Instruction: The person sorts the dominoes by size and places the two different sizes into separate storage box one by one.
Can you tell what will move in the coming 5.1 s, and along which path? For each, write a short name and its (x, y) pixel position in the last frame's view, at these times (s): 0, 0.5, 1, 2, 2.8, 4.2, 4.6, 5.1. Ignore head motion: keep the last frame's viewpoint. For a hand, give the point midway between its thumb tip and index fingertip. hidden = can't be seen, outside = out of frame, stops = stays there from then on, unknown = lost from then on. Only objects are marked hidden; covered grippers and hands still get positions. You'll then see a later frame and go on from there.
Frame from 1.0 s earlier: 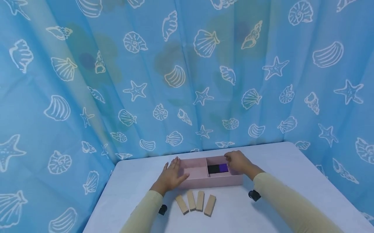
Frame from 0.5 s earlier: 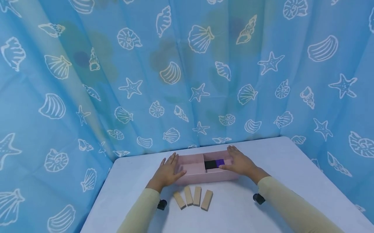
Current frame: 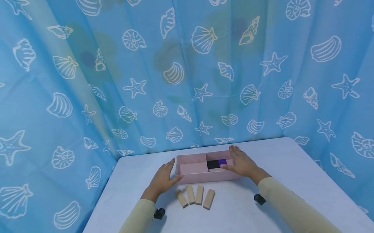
wooden domino block: (182, 199) (182, 199) (182, 199) (182, 198) (185, 201) (188, 199) (186, 192) (186, 184)
left hand: (182, 164) (178, 169) (181, 184) (186, 194) (189, 191) (190, 186) (188, 181) (190, 174)

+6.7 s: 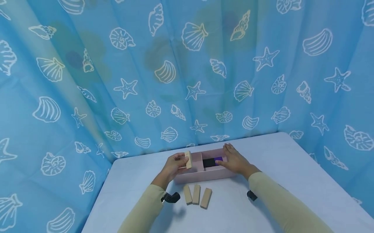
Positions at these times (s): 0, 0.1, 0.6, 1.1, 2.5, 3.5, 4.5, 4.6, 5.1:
wooden domino block: (188, 160) (189, 160) (196, 162) (198, 165) stops
left hand: (190, 154) (192, 154) (198, 158) (199, 161) (201, 166) (200, 161) (196, 162) (196, 163) (194, 169)

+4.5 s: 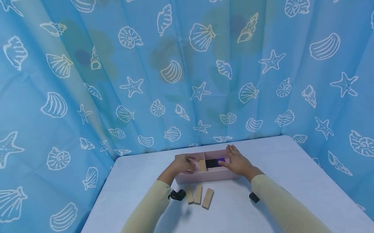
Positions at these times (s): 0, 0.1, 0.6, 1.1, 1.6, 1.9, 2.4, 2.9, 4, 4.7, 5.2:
wooden domino block: (189, 195) (189, 195) (189, 195) (189, 195) (189, 195) (189, 195) (189, 193) (189, 193) (189, 193) (187, 186) (186, 177)
left hand: (199, 162) (199, 163) (197, 169) (195, 177) (191, 184) (191, 187) (191, 189) (192, 189) (191, 189) (191, 182) (190, 174)

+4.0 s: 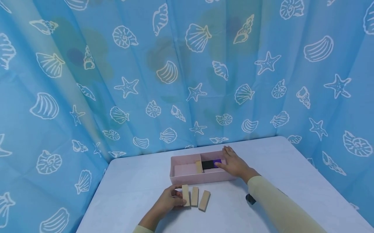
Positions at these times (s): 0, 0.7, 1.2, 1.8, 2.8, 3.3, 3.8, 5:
wooden domino block: (186, 195) (183, 188) (183, 179) (183, 169) (188, 163) (191, 165) (191, 167) (193, 168)
left hand: (188, 191) (187, 184) (186, 175) (186, 165) (191, 161) (194, 163) (193, 166) (196, 167)

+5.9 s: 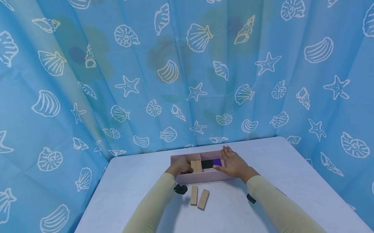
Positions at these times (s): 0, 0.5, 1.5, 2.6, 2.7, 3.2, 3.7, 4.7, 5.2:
left hand: (196, 166) (196, 166) (196, 161) (197, 175) (197, 176) (198, 183) (199, 186) stops

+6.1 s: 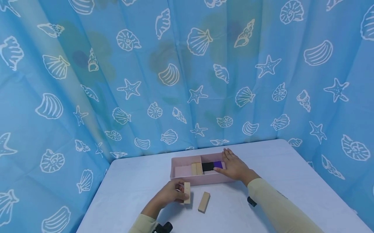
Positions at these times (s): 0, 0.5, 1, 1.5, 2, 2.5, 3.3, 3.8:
wooden domino block: (187, 193) (181, 189) (178, 182) (178, 176) (181, 170) (185, 166) (189, 165) (191, 167)
left hand: (191, 187) (185, 185) (182, 178) (183, 171) (185, 166) (188, 162) (191, 161) (193, 163)

